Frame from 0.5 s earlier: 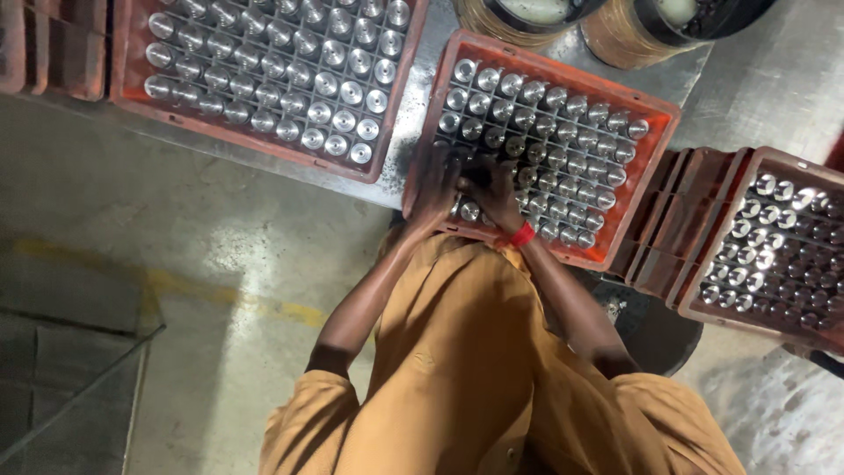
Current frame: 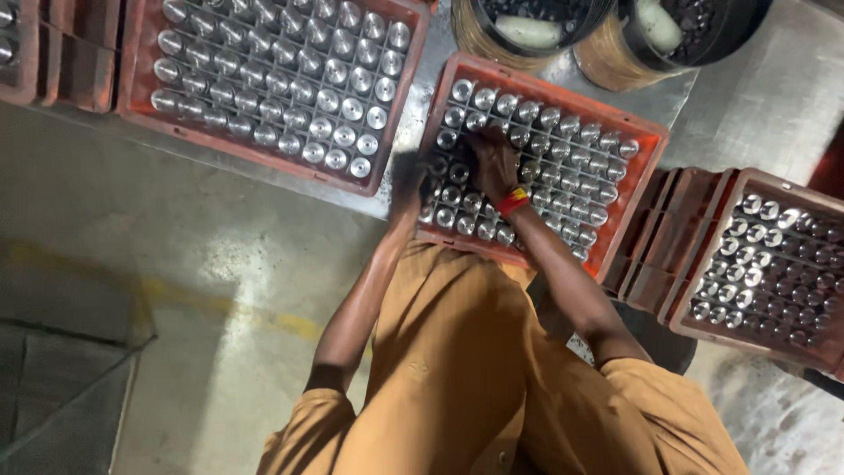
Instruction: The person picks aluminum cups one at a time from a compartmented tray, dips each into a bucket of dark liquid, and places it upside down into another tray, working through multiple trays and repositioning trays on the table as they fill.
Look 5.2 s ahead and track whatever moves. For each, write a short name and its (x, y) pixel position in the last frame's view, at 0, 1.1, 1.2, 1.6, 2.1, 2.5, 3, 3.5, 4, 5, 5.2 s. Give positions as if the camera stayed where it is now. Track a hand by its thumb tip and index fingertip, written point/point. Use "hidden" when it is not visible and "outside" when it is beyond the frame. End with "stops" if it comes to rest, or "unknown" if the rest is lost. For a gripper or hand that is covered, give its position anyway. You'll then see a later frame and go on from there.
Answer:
handful of small dark caps: hidden hidden hidden hidden hidden hidden hidden outside outside (506, 150) (498, 133)
left hand: (426, 164)/(429, 170) (448, 155)/(454, 150) (453, 158)/(458, 160) (433, 159)/(443, 168) (448, 156)/(455, 164) (434, 163)/(435, 171) (423, 166)/(431, 162) (415, 164)/(423, 162) (427, 154)/(435, 155) (450, 158)/(459, 164) (439, 160)/(449, 159)
right hand: (474, 155)/(466, 133) (465, 157)/(460, 147) (481, 153)/(461, 146) (477, 95)/(476, 86) (485, 150)/(482, 139) (500, 110)/(494, 98) outside outside outside (501, 137)/(500, 128) (494, 133)/(490, 123)

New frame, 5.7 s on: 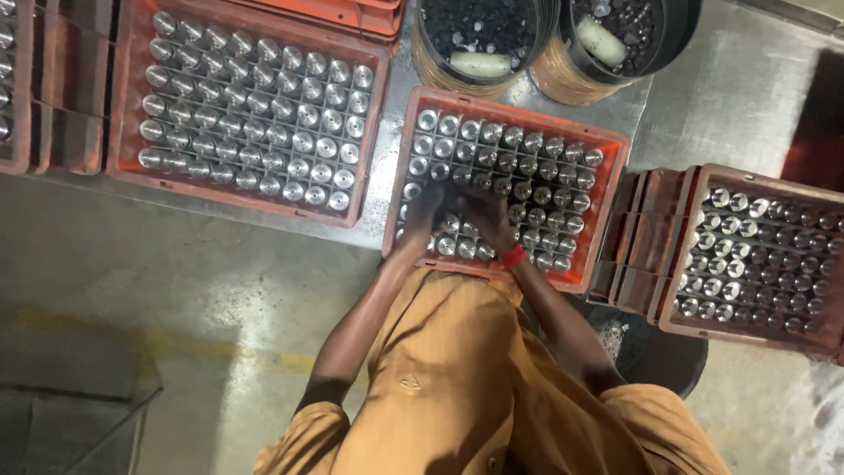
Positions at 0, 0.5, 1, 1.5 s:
handful of small dark caps: (462, 202) (466, 176) (474, 210) (476, 209)
left hand: (438, 191)/(445, 195) (421, 187)/(430, 190) (441, 196)/(447, 200) (436, 198)/(444, 203)
right hand: (460, 203)/(460, 186) (470, 180)/(459, 164) (467, 210)/(470, 200) (469, 206)/(469, 195)

